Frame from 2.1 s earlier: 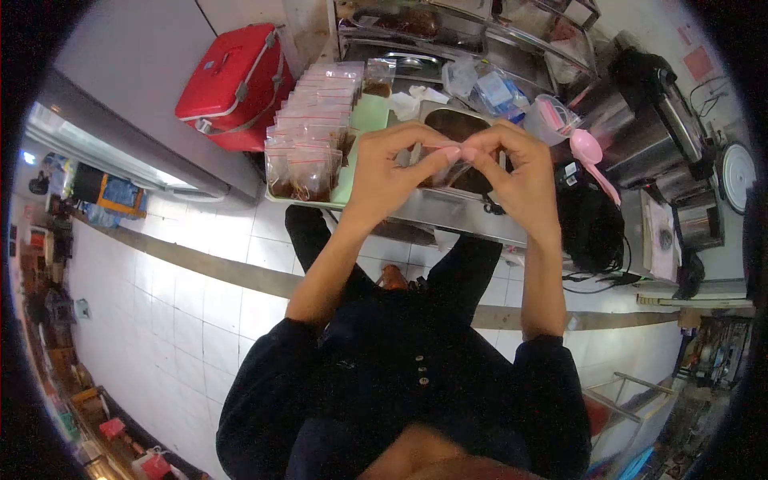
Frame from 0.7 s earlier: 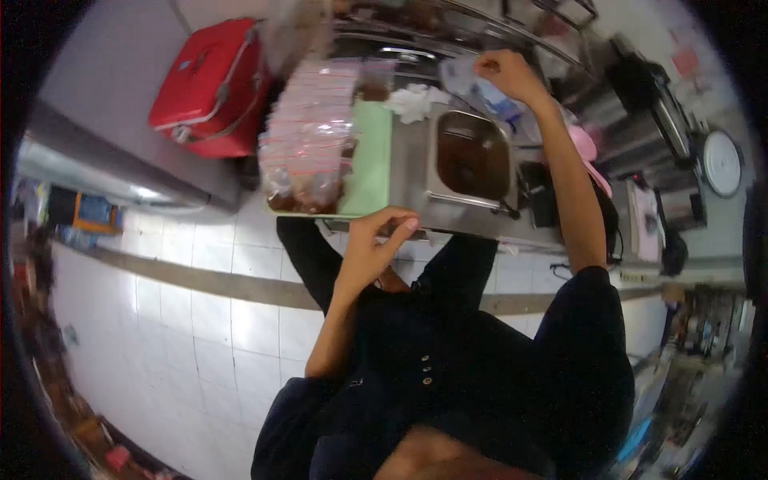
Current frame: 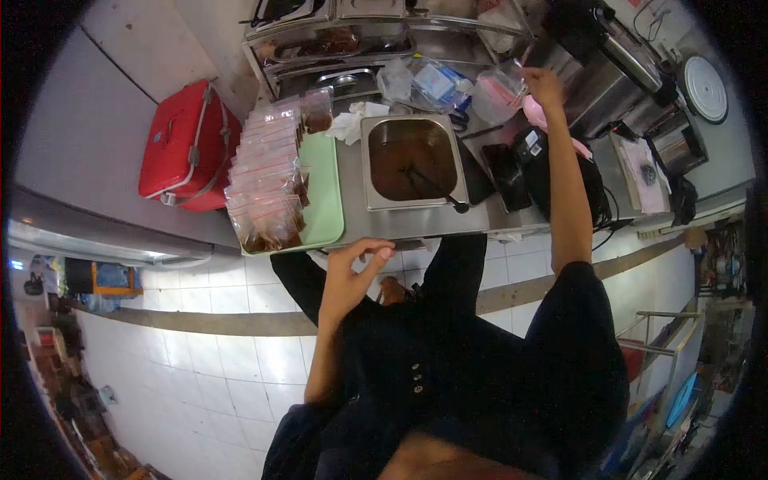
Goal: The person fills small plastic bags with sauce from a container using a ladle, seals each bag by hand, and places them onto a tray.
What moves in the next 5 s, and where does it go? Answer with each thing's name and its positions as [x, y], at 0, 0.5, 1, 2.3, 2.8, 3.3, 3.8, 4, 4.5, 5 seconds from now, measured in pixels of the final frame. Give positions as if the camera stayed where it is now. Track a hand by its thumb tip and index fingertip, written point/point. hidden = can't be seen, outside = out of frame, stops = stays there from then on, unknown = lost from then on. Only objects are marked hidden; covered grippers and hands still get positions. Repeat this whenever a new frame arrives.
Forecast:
small clear zip bag: [518, 82] [461, 148] [404, 226] [413, 275] [357, 256] [353, 270] [342, 254] [339, 224] [373, 152] [402, 142]
black ladle: [432, 187] [432, 187] [432, 187] [432, 187] [432, 187] [414, 164] [425, 175] [435, 159] [456, 143] [466, 92]
left hand: [389, 252]/[389, 248] [457, 171]/[452, 155] [419, 245]/[410, 241] [421, 265]/[420, 234] [369, 266]/[353, 229] [362, 282]/[349, 247] [356, 271]/[338, 235] [356, 244]/[334, 202] [392, 167]/[364, 132] [421, 154]/[402, 126]
right hand: [520, 73]/[520, 71] [469, 157]/[471, 141] [421, 261]/[421, 237] [433, 274]/[426, 253] [454, 195]/[465, 184] [439, 159]/[433, 154] [456, 173]/[457, 176] [466, 168]/[466, 172] [487, 155]/[479, 158] [512, 110]/[502, 115]

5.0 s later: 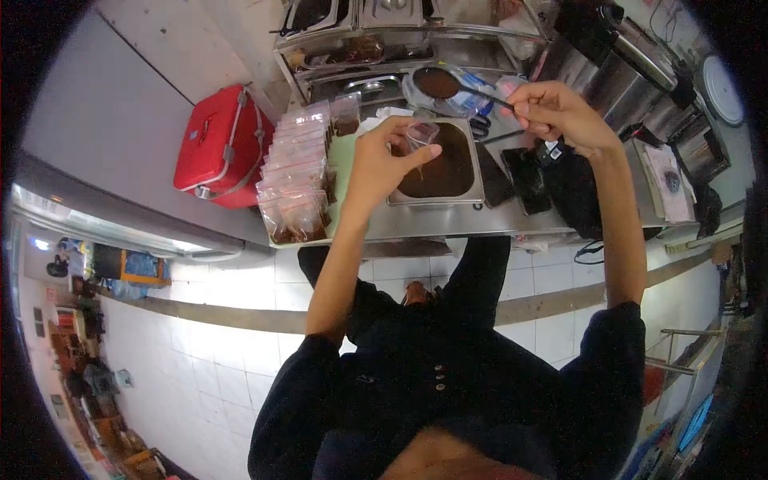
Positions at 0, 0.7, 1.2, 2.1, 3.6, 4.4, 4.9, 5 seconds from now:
small clear zip bag: [419, 142] [432, 142] [432, 144] [410, 142] [409, 179] [336, 122] [343, 120] [343, 120]
black ladle: [473, 92] [467, 110] [465, 112] hidden hidden hidden hidden [457, 181]
left hand: [435, 152]/[419, 127] [446, 153]/[429, 126] [445, 154]/[433, 127] [425, 155]/[402, 125] [395, 169]/[394, 162] [341, 217]/[348, 217] [353, 229]/[357, 227] [361, 232]/[365, 232]
right hand: [517, 108]/[509, 113] [505, 124]/[498, 125] [506, 125]/[500, 127] [427, 142]/[426, 126] [413, 162]/[411, 159] [329, 108]/[328, 110] [404, 79]/[410, 73] [471, 68]/[474, 66]

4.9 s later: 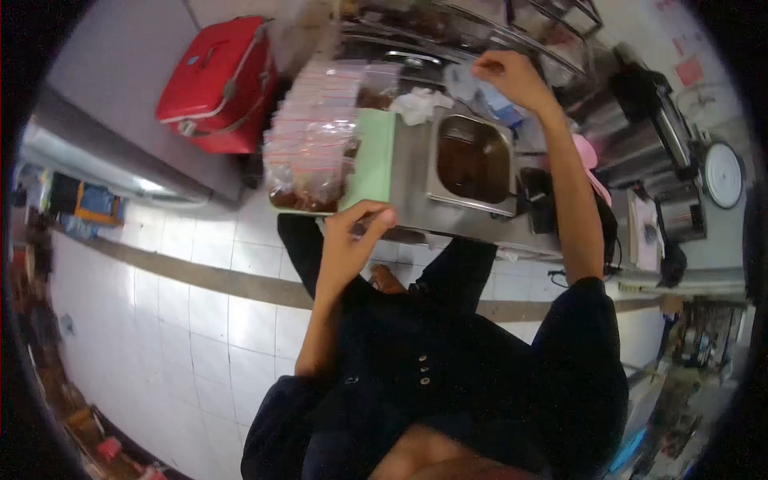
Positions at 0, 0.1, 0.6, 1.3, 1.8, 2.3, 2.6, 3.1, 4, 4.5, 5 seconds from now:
small clear zip bag: hidden hidden [566, 124] [451, 238] [444, 253] [427, 221] [441, 247] [443, 264] [416, 261] [417, 259] [430, 189]
black ladle: hidden [503, 192] [503, 192] [503, 192] hidden hidden hidden hidden [495, 179] [480, 185] [506, 161]
left hand: [391, 215]/[391, 211] [400, 220]/[399, 219] [443, 235]/[441, 233] [447, 240]/[442, 236] [446, 260]/[438, 256] [430, 248]/[411, 245] [443, 251]/[426, 231] [455, 283]/[452, 241] [429, 276]/[424, 239] [428, 287]/[418, 235] [446, 209]/[435, 167]
right hand: [473, 72]/[476, 67] [530, 86]/[532, 84] [573, 116]/[571, 113] [465, 246]/[471, 227] [449, 264]/[445, 247] [441, 226]/[439, 222] [453, 241]/[457, 238] [450, 267]/[447, 242] [509, 177]/[515, 176] [510, 187]/[500, 185] [529, 177]/[523, 180]

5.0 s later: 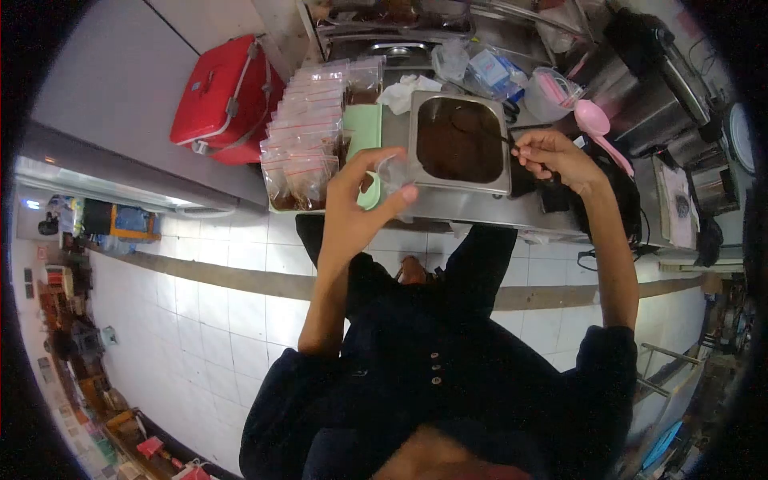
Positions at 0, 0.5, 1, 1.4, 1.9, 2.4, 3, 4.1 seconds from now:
small clear zip bag: [395, 175] [423, 120] [458, 122] [465, 126] [470, 128] [468, 127] [453, 122] [435, 140]
black ladle: [494, 136] [506, 131] [514, 91] [511, 101] [507, 112] [513, 110] [523, 85] [482, 178]
left hand: [413, 194]/[399, 153] [449, 137]/[426, 104] [477, 133]/[455, 105] [481, 136]/[460, 110] [483, 147]/[467, 111] [485, 145]/[469, 108] [467, 136]/[452, 99] [424, 133]/[423, 125]
right hand: [520, 150]/[516, 154] [534, 147]/[525, 147] [556, 115]/[546, 115] [546, 124]/[538, 122] [547, 135]/[537, 128] [553, 135]/[544, 128] [563, 110]/[554, 114] [444, 136]/[446, 123]

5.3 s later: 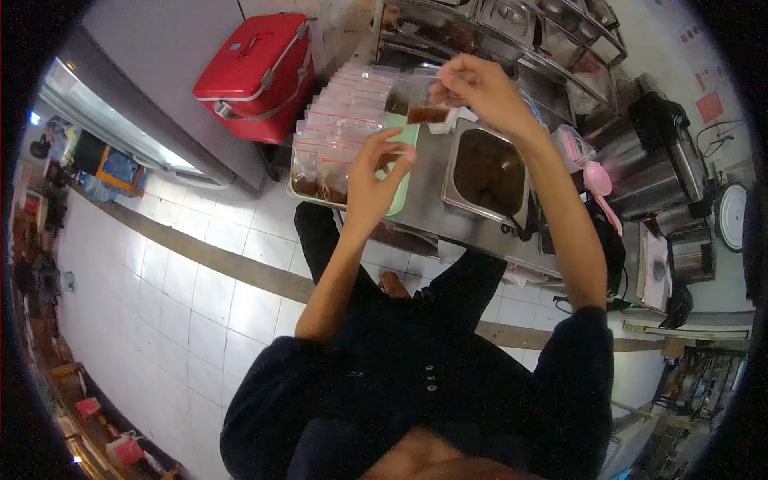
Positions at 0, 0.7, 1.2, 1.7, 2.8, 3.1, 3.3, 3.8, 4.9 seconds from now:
small clear zip bag: [426, 100] [405, 97] stops
small clear zip bag: hidden hidden hidden [575, 151] [440, 223] [443, 213] [458, 228] [454, 241] [428, 233]
left hand: [410, 152]/[402, 136] [392, 202]/[390, 193] [440, 235]/[439, 227] [476, 242]/[475, 233] [431, 230]/[426, 219] [434, 222]/[424, 214] [437, 214]/[420, 194] [465, 231]/[466, 211] [432, 252]/[433, 211]
right hand: [444, 75]/[437, 78] [499, 86]/[502, 83] [591, 140]/[589, 139] [586, 148]/[588, 147] [448, 215]/[449, 211] [448, 205]/[448, 201] [468, 195]/[474, 192] [475, 236]/[471, 223] [531, 200]/[535, 194]

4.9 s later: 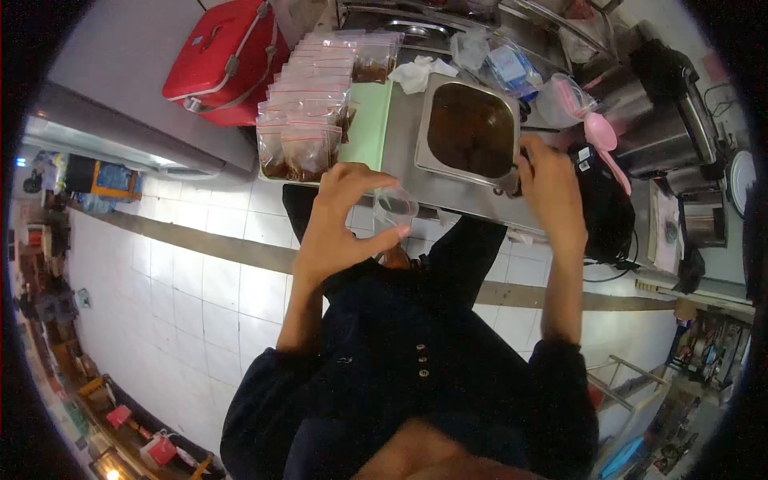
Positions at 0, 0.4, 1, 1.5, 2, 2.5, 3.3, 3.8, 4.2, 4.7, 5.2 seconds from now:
small clear zip bag: [394, 210] [384, 221] [399, 165] [452, 117] [490, 115] [497, 119] [495, 120] [469, 110] [462, 103] [468, 123] [439, 137]
black ladle: [490, 172] [482, 154] [504, 138] [533, 118] [541, 102] [541, 105] [546, 106] [524, 129] [491, 178] stops
left hand: [402, 230]/[396, 185] [395, 241]/[389, 193] [413, 193]/[401, 143] [471, 135]/[456, 98] [508, 128]/[495, 97] [512, 134]/[501, 102] [509, 137]/[503, 106] [478, 128]/[472, 89] [482, 127]/[462, 81] [459, 115]/[458, 106] [446, 134]/[444, 122]
right hand: [520, 160]/[525, 152] [498, 153]/[496, 147] [537, 164]/[524, 157] [566, 146]/[555, 144] [582, 136]/[572, 132] [578, 139]/[568, 128] [586, 141]/[576, 136] [563, 138]/[561, 131] [488, 114]/[491, 102] [482, 119]/[483, 108] [469, 134]/[471, 124]

